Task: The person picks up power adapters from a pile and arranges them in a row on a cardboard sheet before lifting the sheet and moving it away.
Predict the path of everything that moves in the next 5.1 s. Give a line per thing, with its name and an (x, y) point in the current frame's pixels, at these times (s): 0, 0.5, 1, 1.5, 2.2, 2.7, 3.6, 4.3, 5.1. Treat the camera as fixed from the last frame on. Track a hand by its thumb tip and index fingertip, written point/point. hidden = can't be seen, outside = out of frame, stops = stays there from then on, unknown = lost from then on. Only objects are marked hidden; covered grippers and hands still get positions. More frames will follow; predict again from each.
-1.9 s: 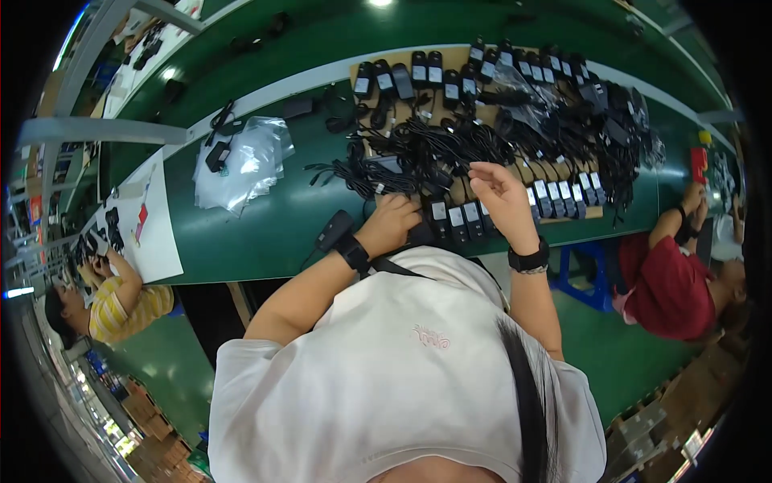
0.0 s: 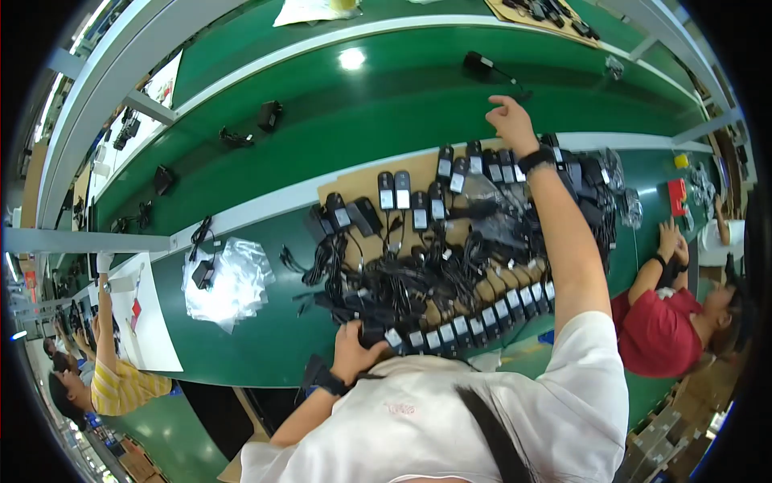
black power adapter: (372, 334) (365, 341) (372, 340) (369, 359) (387, 354) stops
black power adapter: (478, 64) (476, 79) (451, 179) (345, 353) (369, 351) (377, 364) stops
left hand: (384, 340)/(362, 322) (385, 353)/(364, 341) (389, 343)/(368, 318) (371, 369)/(365, 346) (366, 350)/(357, 322) (343, 340)/(341, 331) (330, 348)/(329, 343) (322, 351)/(321, 346) outside
right hand: (488, 115)/(492, 100) (477, 93)/(489, 71) (467, 136)/(458, 105) (361, 338)/(357, 337) (426, 352)/(415, 349) outside outside outside (602, 357)/(602, 337)

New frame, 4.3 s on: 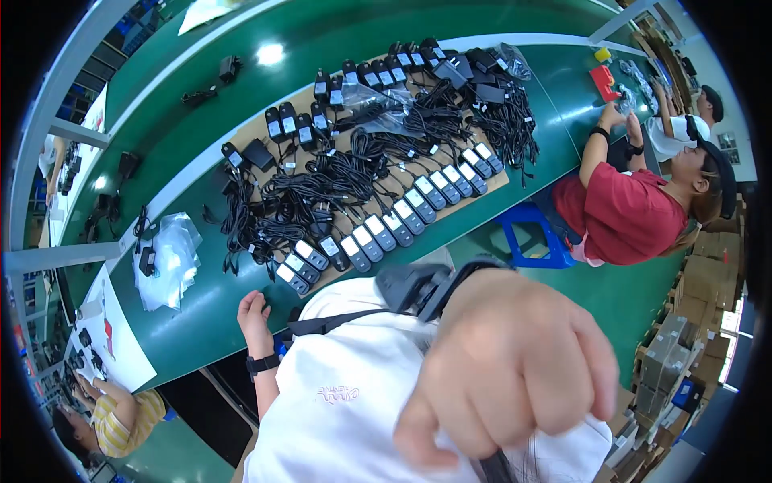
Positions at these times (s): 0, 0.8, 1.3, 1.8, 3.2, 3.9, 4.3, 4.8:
left hand: (257, 294)/(257, 290) (78, 421)/(51, 374) unknown
right hand: (624, 405)/(558, 389) (508, 166)/(495, 142) (532, 226)/(515, 193) (504, 154)/(496, 133) (503, 185)/(502, 180) (499, 179)/(498, 179) (490, 179)/(488, 179) (492, 175)/(494, 174)

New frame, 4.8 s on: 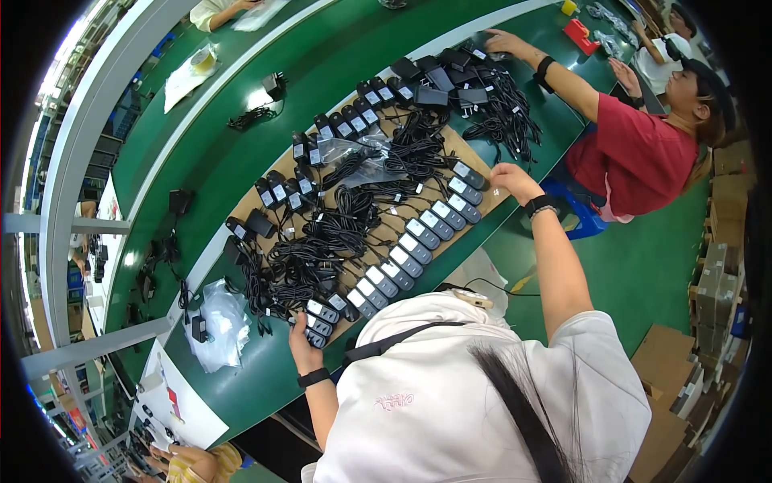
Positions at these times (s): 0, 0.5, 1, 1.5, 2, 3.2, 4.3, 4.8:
brown cardboard sheet: hidden (469, 156) (469, 143) (466, 133) (469, 122) (471, 112) (486, 106) (501, 97)
left hand: (301, 312)/(304, 311) (285, 318)/(295, 317) (291, 316)/(298, 311) (303, 313)/(301, 309) stops
right hand: (490, 182)/(492, 181) (470, 161)/(476, 168) (475, 149)/(467, 147) (477, 140)/(474, 142) (488, 121)/(492, 121) (497, 97)/(503, 96) (522, 76)/(529, 77) (548, 57)/(555, 56)

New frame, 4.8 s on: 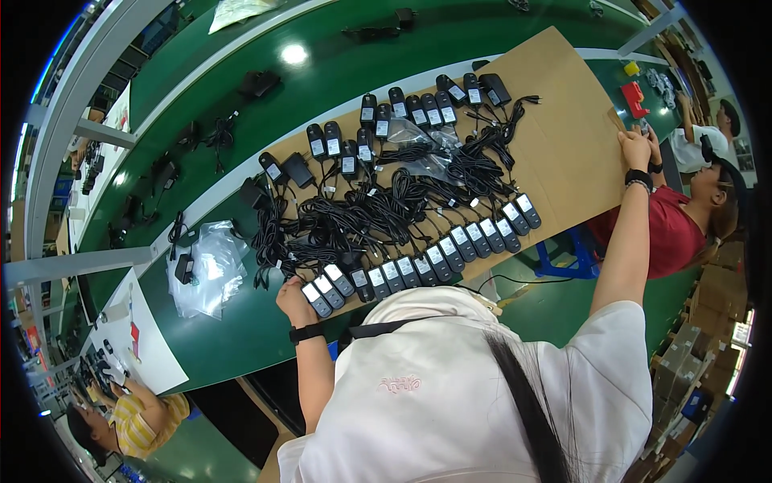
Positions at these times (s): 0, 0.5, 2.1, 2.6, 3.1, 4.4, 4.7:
brown cardboard sheet: (564, 145) (570, 144) hidden hidden (505, 114) (457, 158) (388, 197)
left hand: (297, 278)/(298, 274) (297, 279)/(298, 274) (296, 276)/(297, 271) (295, 271)/(303, 272) (261, 268)/(262, 269) (248, 199)/(250, 196) (275, 241)/(277, 234)
right hand: (620, 130)/(626, 131) (645, 130)/(648, 131) unknown

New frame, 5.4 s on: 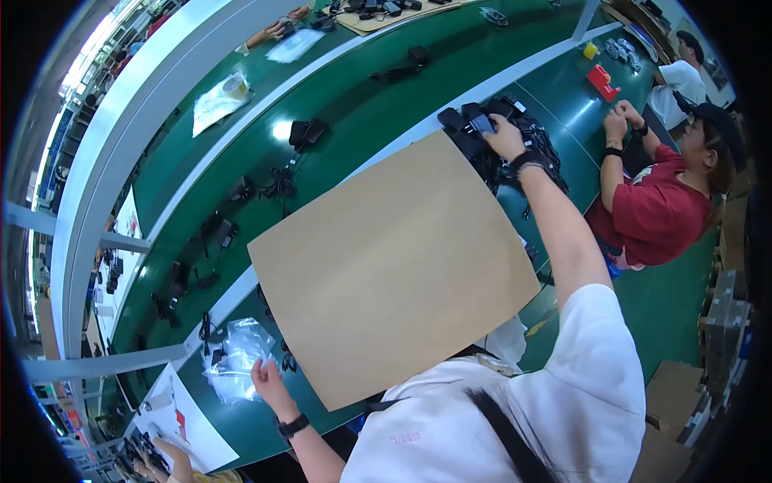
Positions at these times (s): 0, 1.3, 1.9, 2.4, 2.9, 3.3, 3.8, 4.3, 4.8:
brown cardboard sheet: (392, 266) (376, 274) (367, 281) (365, 283) (364, 283) (362, 281) (365, 288) (360, 289) (356, 292)
black power adapter with cable: (480, 124) (463, 262) (463, 262) (463, 262) (463, 262) (452, 269) (389, 172) (361, 199) (368, 189)
black power adapter with cable: hidden (439, 137) (415, 169) (417, 171) (406, 182) (393, 189) (393, 189) (384, 187) (380, 184)
left hand: (270, 360)/(261, 357) (305, 359)/(301, 356) (299, 366)/(293, 361) (292, 367)/(288, 361) (293, 371)/(292, 365) (291, 371)/(290, 365) (290, 374)/(289, 368) (287, 374)/(285, 370) (286, 303)/(263, 286)
right hand: (484, 132)/(491, 114) (466, 98)/(449, 106) (423, 150)/(435, 152) (423, 174)/(436, 150) (417, 181)/(437, 164) (452, 297)/(450, 264) (391, 172)/(398, 172) (383, 194)/(397, 152) (384, 204)/(384, 182)

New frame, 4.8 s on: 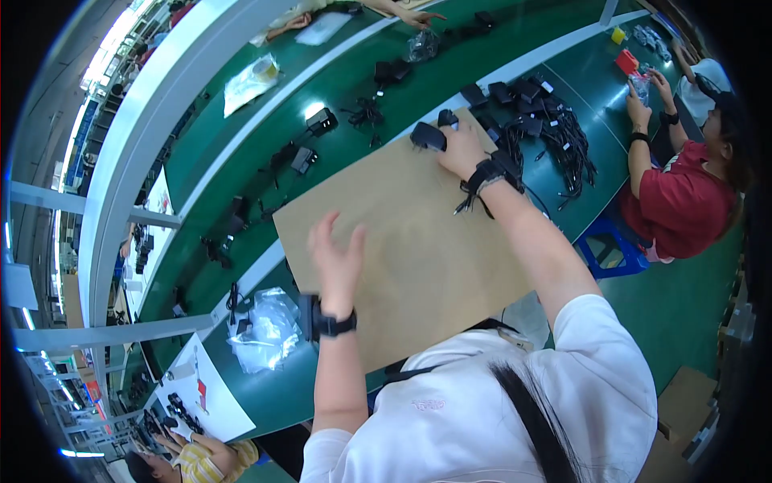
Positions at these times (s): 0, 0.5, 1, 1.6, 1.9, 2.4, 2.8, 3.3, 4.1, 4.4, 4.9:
black power adapter with cable: (428, 136) (425, 133) (433, 133) (436, 137) (441, 135) (443, 128) stops
black power adapter with cable: hidden hidden hidden (517, 82) (460, 113) (520, 35) (428, 109) (421, 145) (435, 116) stops
black power adapter with cable: hidden hidden hidden hidden hidden hidden hidden (520, 91) (453, 129) (388, 159) (413, 158)
left hand: (355, 230)/(332, 214) (435, 131)/(413, 127) (448, 132)/(435, 126) (453, 127)/(439, 120) (455, 126)/(441, 120) (456, 99)/(427, 88) (417, 99)/(421, 106) (415, 139)/(402, 141) (429, 134)/(431, 131) (378, 138)/(394, 153) (413, 152)/(395, 154)
right hand: (443, 149)/(443, 131) (448, 157)/(442, 125) (452, 147)/(457, 106) (515, 97)/(521, 85) (462, 120)/(465, 113) (547, 49)/(541, 40) (479, 164)/(467, 138) (513, 111)/(519, 83) (464, 142)/(468, 115) (493, 110)/(501, 102) (467, 115)/(473, 92)

